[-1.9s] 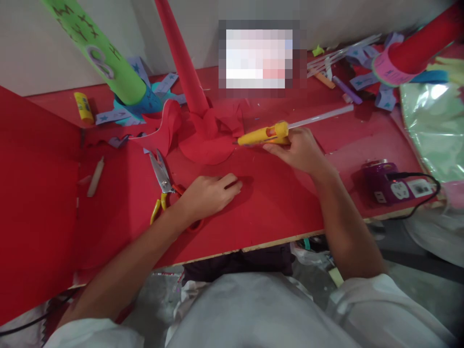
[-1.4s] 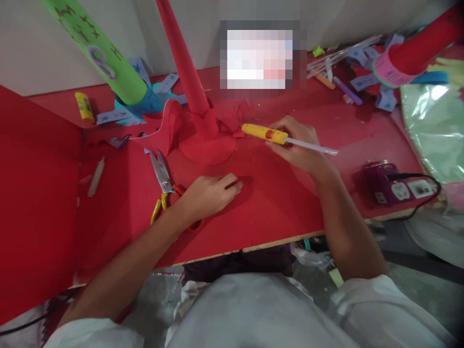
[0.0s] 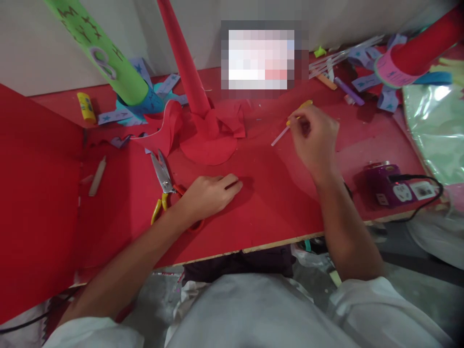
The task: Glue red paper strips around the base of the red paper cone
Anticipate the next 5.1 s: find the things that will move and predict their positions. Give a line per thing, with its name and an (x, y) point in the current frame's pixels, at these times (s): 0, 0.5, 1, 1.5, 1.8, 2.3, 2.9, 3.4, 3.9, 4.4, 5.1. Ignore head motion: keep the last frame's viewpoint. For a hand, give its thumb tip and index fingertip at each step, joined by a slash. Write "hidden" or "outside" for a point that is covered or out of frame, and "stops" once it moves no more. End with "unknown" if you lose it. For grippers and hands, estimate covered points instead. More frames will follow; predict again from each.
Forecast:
red paper strip: (241, 179) (242, 182) (244, 186) (244, 189) (246, 205) (231, 165) (240, 181) (235, 161) (240, 167) (241, 171) (234, 165)
left hand: (229, 188)/(236, 185) (235, 201)/(246, 202) (242, 220)/(250, 196) (241, 201)/(244, 197) (235, 201)/(241, 200) (231, 176)/(224, 186) (235, 189)/(241, 188) (229, 175)/(230, 180) (236, 185)/(240, 184) (234, 185)/(242, 186) (234, 172)/(229, 180)
right hand: (291, 120)/(285, 122) (251, 164)/(244, 168) (248, 173)/(245, 177) (248, 172)/(245, 177) (248, 172)/(244, 176) (247, 165)/(255, 182) (236, 168)/(233, 177) (237, 166)/(227, 161) (234, 157)/(231, 159) (237, 155)/(233, 153) (234, 161)/(228, 158)

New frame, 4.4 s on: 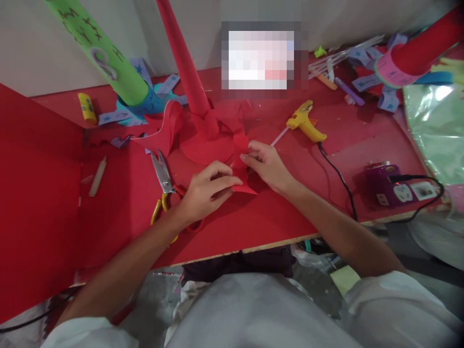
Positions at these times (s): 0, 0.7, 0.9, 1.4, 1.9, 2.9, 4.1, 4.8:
red paper strip: (241, 171) (235, 165) (235, 164) (233, 164) (231, 164) (231, 171) (235, 176) (233, 175)
left hand: (234, 186)/(242, 186) (234, 173)/(229, 180) (234, 172)/(225, 181) (232, 170)/(222, 181) (230, 170)/(220, 181) (227, 168)/(218, 176) (233, 174)/(222, 181) (230, 169)/(226, 171)
right hand: (237, 155)/(233, 153) (234, 161)/(228, 158) (233, 163)/(226, 159) (234, 161)/(231, 166) (234, 161)/(237, 170) (233, 161)/(239, 169) (232, 165)/(235, 166) (231, 169)/(234, 169)

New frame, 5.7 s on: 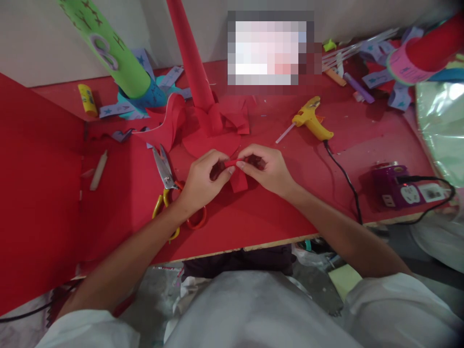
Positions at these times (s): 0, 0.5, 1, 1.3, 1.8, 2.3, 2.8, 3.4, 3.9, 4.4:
red paper strip: (237, 172) (224, 159) (220, 154) (225, 144) (225, 148) (228, 149) (237, 188) (233, 167) (232, 170) (232, 162)
left hand: (233, 167)/(229, 169) (221, 154)/(216, 158) (223, 153)/(217, 156) (234, 168)/(233, 170) (232, 168)/(229, 173) (232, 168)/(224, 176) (221, 168)/(226, 167) (232, 162)/(224, 167) (226, 157)/(223, 161) (222, 157)/(221, 163)
right hand: (236, 163)/(239, 165) (232, 174)/(241, 176) (232, 172)/(239, 175) (233, 166)/(243, 170) (232, 165)/(244, 170) (236, 165)/(240, 165) (246, 157)/(237, 165) (237, 167)/(237, 162) (235, 172)/(235, 172) (243, 160)/(241, 161)

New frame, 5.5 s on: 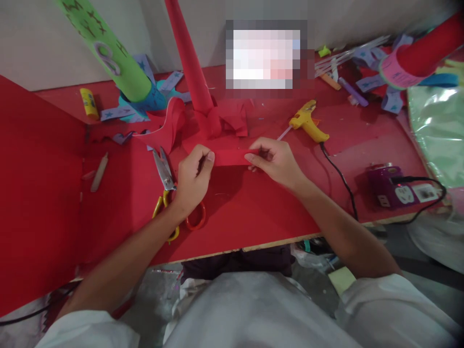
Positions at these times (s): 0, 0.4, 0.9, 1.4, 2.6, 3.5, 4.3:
left hand: (216, 152)/(211, 166) (214, 151)/(211, 163) (216, 154)/(215, 154) (217, 154)/(215, 156) (214, 152)/(211, 152) (217, 153)/(213, 154) (218, 154)/(215, 154)
right hand: (243, 156)/(252, 160) (246, 154)/(253, 157) (245, 155)/(251, 157) (246, 154)/(256, 160) (248, 155)/(253, 153) (250, 153)/(255, 152) (251, 151)/(256, 150)

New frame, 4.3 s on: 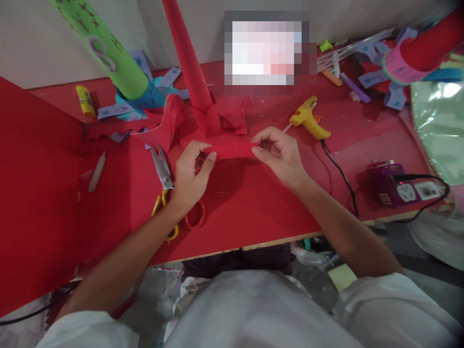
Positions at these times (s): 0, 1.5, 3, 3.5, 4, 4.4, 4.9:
red paper strip: (232, 151) (232, 151) hidden (138, 133) hidden hidden hidden
scissors with yellow and red handles: (167, 185) (167, 185) (166, 191) (170, 206) (177, 195) (206, 186) (239, 123)
right hand: (250, 149)/(256, 148) (249, 153)/(255, 151) (165, 222)/(160, 196) (176, 215)/(171, 198) (184, 247)/(193, 211) (186, 220)/(211, 203) (228, 149)/(223, 152)

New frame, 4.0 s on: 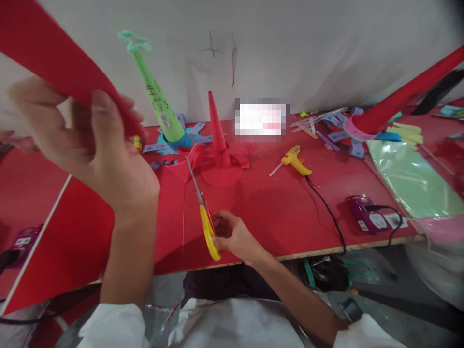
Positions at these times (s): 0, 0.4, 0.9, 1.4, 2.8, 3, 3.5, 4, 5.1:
red paper strip: (65, 63) (160, 61) (209, 92) (228, 114) (230, 118) (230, 119) (229, 118) (223, 123) (229, 126)
scissors with yellow and red handles: (202, 205) (223, 200) (247, 163) (243, 167) (245, 165) (245, 165) (244, 165) stops
left hand: (102, 102)/(87, 88) (186, 80)/(173, 92) (219, 107)/(206, 129) (231, 125)/(223, 140) (234, 129)/(224, 141) (235, 128)/(225, 141) (239, 125)/(226, 138) (226, 117)/(215, 137) (228, 120)/(216, 140)
right hand: (204, 243)/(209, 220) (208, 223)/(224, 214) (239, 177)/(235, 179) (238, 184)/(235, 185) (234, 181)/(241, 185) (233, 180)/(241, 185) (234, 179)/(241, 185) (231, 182)/(239, 187) (238, 183)/(233, 185)

